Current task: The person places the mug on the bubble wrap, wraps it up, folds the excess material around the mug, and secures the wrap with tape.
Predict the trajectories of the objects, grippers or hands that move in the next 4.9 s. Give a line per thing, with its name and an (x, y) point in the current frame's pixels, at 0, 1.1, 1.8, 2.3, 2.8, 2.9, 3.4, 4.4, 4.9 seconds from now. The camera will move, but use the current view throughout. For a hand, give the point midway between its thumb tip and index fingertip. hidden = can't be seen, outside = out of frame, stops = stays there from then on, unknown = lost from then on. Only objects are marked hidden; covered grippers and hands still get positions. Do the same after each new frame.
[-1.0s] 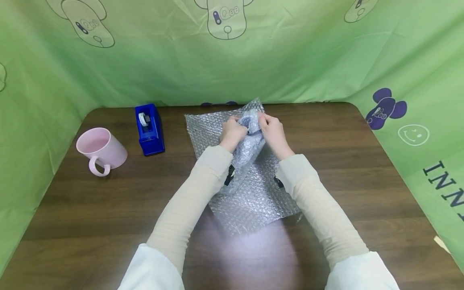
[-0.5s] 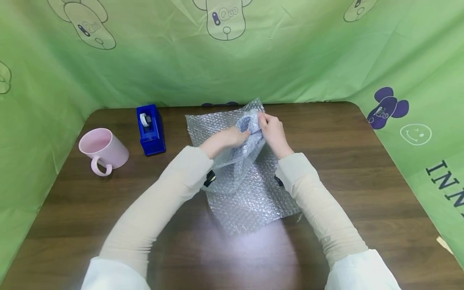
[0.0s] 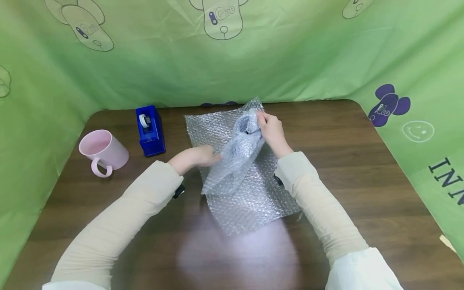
right hand: (262, 111) (262, 111) (263, 111) (262, 112) (255, 115) (252, 119) stops

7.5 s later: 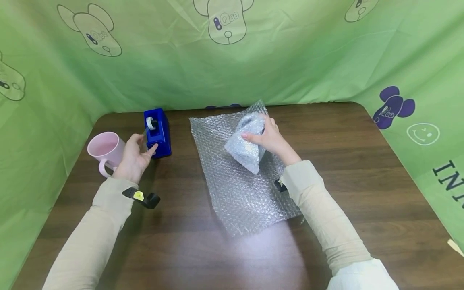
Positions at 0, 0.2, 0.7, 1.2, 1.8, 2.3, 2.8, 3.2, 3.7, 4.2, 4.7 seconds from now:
strip of clear tape: (144, 133) (143, 135) (145, 138) hidden hidden hidden hidden hidden hidden hidden (153, 148)
left hand: (145, 136) (143, 138) (145, 139) (147, 143) (150, 146) (151, 147) (156, 151) stops

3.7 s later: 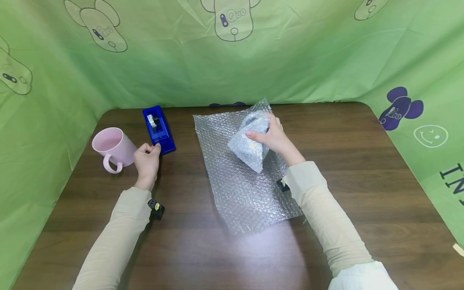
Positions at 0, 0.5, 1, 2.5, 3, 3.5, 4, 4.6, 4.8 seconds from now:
strip of clear tape: hidden hidden (157, 145) (223, 133) (249, 122) (251, 122) (251, 122) (255, 120) (257, 119)
left hand: (158, 150) (159, 150) (158, 151) (226, 137) (253, 124) (257, 122) (258, 126) (260, 128) (260, 129)

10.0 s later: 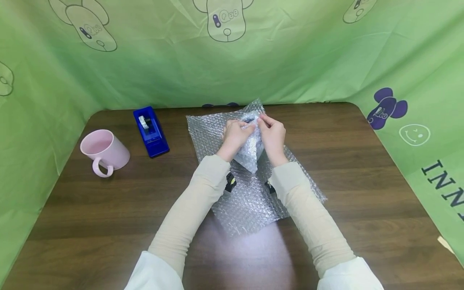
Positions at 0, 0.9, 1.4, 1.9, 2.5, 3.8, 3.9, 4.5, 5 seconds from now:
left hand: (257, 126) (257, 126) (257, 126) (257, 126) (255, 127) (244, 126) (243, 125) (241, 116) (243, 117)
right hand: (264, 116) (264, 117) (264, 118) (263, 119) (264, 119) (265, 118) (266, 117) (275, 127) (270, 133)

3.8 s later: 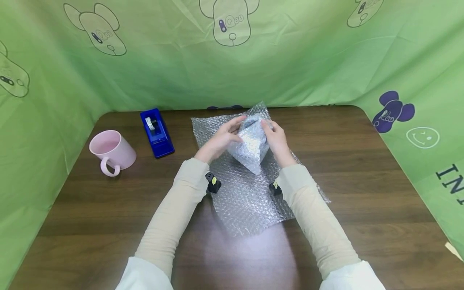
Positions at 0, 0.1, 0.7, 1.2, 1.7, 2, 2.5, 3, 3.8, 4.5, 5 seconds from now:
mug wrapped in bubble wrap: (251, 143) (251, 143) (251, 142) (251, 142) (253, 140) (256, 136) (283, 127) (309, 127) (320, 128) stops
left hand: (248, 127) (247, 127) (245, 118) (247, 119) (248, 118) (253, 113) (277, 108) (303, 114) (319, 124) (319, 121) (305, 119)
right hand: (269, 120) (270, 119) (279, 129) (274, 135) (271, 134) (273, 130) (296, 117) (324, 114) (339, 118) (343, 115) (343, 114)

